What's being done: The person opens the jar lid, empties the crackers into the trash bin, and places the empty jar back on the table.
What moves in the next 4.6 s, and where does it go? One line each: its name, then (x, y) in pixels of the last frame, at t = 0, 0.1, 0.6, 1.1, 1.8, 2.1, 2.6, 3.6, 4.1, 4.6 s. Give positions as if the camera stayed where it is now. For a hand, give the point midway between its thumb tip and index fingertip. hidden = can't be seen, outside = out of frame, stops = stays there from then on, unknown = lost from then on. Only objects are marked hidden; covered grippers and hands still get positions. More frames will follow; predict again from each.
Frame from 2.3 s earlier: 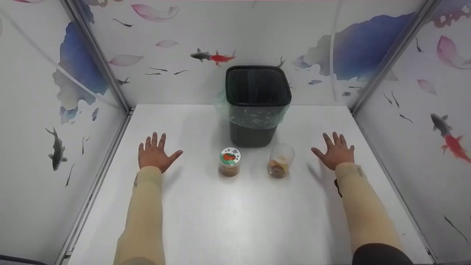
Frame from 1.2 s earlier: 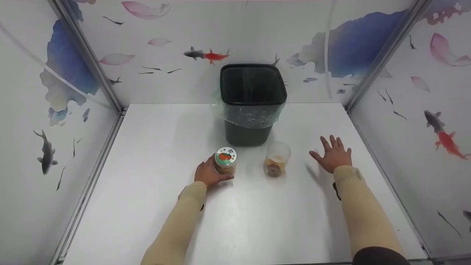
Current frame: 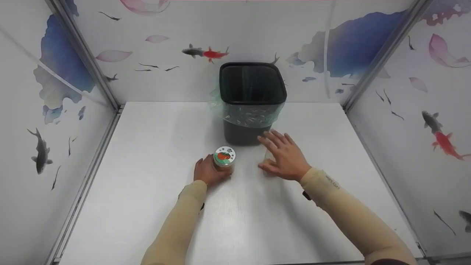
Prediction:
right hand: (262, 152) (254, 157) (235, 159) (231, 159) stops

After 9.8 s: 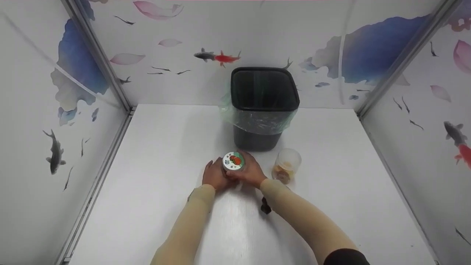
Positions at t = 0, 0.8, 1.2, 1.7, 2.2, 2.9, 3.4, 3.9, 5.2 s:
round printed jar lid: (233, 160) (234, 161) (234, 161) (234, 161) (233, 161) (234, 160) (236, 158) (253, 156) (254, 165)
right hand: (236, 162) (237, 163) (236, 162) (237, 162) (237, 162) (236, 161) (239, 160) (254, 159) (259, 165)

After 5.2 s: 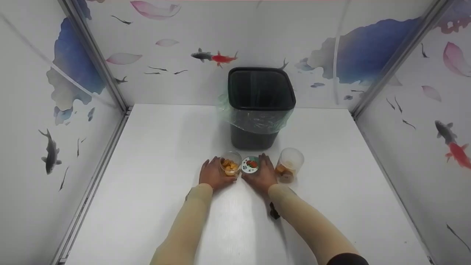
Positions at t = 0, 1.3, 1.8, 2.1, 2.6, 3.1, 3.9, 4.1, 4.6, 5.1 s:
short clear cracker jar: (230, 163) (230, 164) (231, 163) (231, 164) (231, 164) (230, 164) (200, 102) (211, 85) (232, 81) (240, 84)
left hand: (233, 168) (233, 168) (233, 169) (233, 168) (233, 169) (232, 168) (205, 107) (212, 91) (229, 79) (235, 82)
right hand: (255, 165) (257, 166) (259, 158) (285, 127) (295, 100) unknown

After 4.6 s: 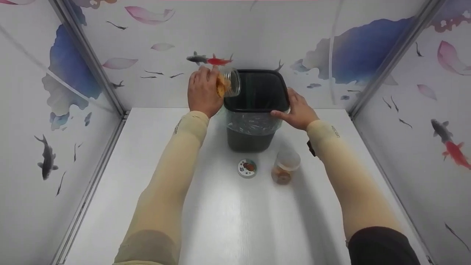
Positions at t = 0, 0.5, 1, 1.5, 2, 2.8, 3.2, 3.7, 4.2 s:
short clear cracker jar: (227, 83) (234, 87) (237, 88) (240, 90) (232, 85) (194, 130) (206, 152) (214, 161) (215, 164)
left hand: (223, 82) (229, 85) (232, 82) (238, 80) (226, 82) (200, 133) (209, 156) (217, 165) (218, 168)

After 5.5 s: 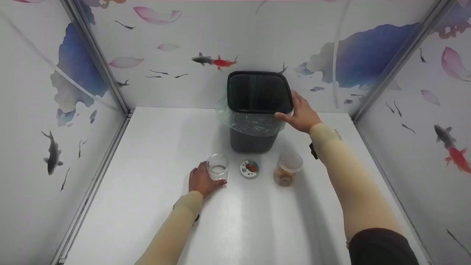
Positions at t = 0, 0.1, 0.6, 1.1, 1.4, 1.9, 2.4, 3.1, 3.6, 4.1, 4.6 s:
left hand: (221, 172) (220, 172) (217, 174) (208, 172) (205, 172) (205, 169) (228, 173) (272, 170) (283, 168) (289, 168) (289, 169)

